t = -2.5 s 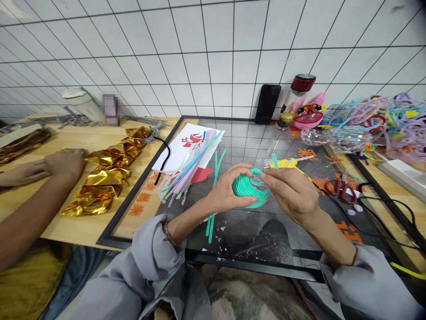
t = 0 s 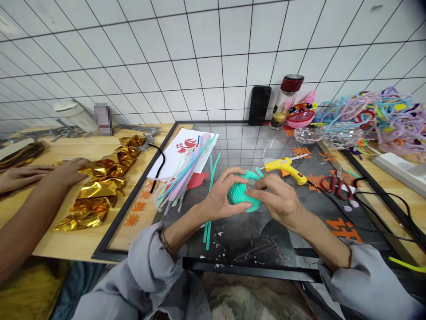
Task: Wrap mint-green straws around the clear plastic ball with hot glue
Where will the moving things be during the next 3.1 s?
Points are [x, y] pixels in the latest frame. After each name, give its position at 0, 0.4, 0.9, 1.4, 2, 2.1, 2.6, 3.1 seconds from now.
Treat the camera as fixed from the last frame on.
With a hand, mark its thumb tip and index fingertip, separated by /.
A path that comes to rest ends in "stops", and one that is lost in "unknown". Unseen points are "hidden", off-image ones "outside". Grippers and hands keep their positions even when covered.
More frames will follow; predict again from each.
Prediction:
left hand: [251, 207]/[248, 183] [252, 208]/[247, 183] [252, 208]/[250, 185] [253, 210]/[247, 187] [253, 210]/[249, 192] stops
right hand: [259, 194]/[246, 196] [260, 194]/[248, 195] [259, 193]/[247, 196] [259, 193]/[247, 195] [258, 194]/[245, 196] [259, 194]/[246, 195] [261, 196]/[254, 192] [263, 195]/[255, 192]

